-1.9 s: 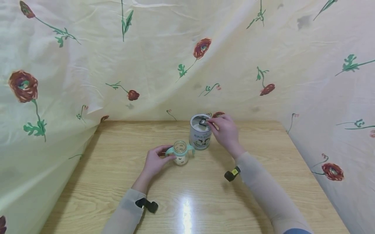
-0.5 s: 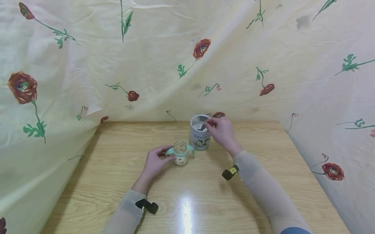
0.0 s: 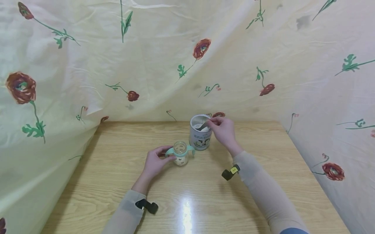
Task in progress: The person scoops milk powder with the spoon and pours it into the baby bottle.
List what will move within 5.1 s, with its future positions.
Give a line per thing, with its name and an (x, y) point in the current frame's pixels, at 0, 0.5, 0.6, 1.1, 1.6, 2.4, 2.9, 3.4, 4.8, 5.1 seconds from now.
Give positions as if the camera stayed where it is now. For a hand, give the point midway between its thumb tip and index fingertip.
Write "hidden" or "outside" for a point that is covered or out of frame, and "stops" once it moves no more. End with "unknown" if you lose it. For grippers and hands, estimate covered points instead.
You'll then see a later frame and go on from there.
metal measuring spoon: (203, 126) (207, 123) (207, 123) (207, 123) (206, 123) (207, 122) (207, 122) (206, 125) (197, 138) (196, 138)
right hand: (214, 122) (222, 118) (223, 118) (225, 121) (225, 121) (225, 121) (224, 122) (224, 125) (215, 137) (214, 138)

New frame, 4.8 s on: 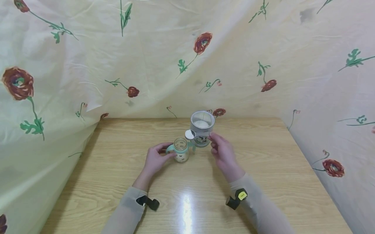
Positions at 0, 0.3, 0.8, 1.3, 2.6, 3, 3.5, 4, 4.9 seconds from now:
metal measuring spoon: (197, 135) (196, 135) (193, 136) (192, 137) (186, 145) (185, 146) (184, 146) (184, 146) (187, 145)
right hand: (216, 134) (215, 135) (212, 136) (211, 136) (198, 147) (194, 151) (196, 153) (196, 155) (201, 150)

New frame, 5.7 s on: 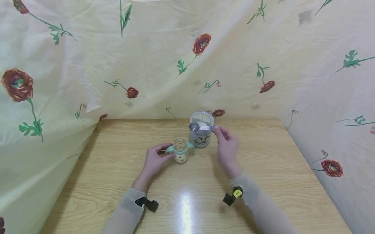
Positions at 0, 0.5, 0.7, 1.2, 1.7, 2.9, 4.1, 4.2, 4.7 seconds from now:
metal measuring spoon: (202, 128) (212, 118) (213, 117) (208, 119) (205, 120) stops
right hand: (222, 127) (231, 119) (231, 116) (223, 117) (214, 119) (210, 120) (215, 117) (216, 116) (219, 116)

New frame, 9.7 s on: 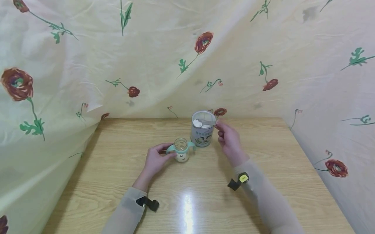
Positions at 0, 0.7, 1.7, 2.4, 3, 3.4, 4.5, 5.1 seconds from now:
metal measuring spoon: (205, 123) (200, 129) (193, 136) (188, 140) (185, 146) (184, 147) (190, 139) (208, 120)
right hand: (223, 122) (218, 129) (211, 132) (205, 138) (195, 148) (195, 151) (207, 138) (227, 119)

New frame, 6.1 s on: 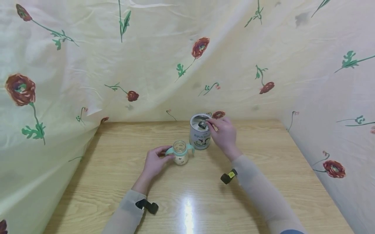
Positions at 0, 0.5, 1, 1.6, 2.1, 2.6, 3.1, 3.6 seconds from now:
right hand: (213, 121) (210, 123) (210, 124) (211, 123) (220, 118) (226, 118) (226, 120) (224, 121)

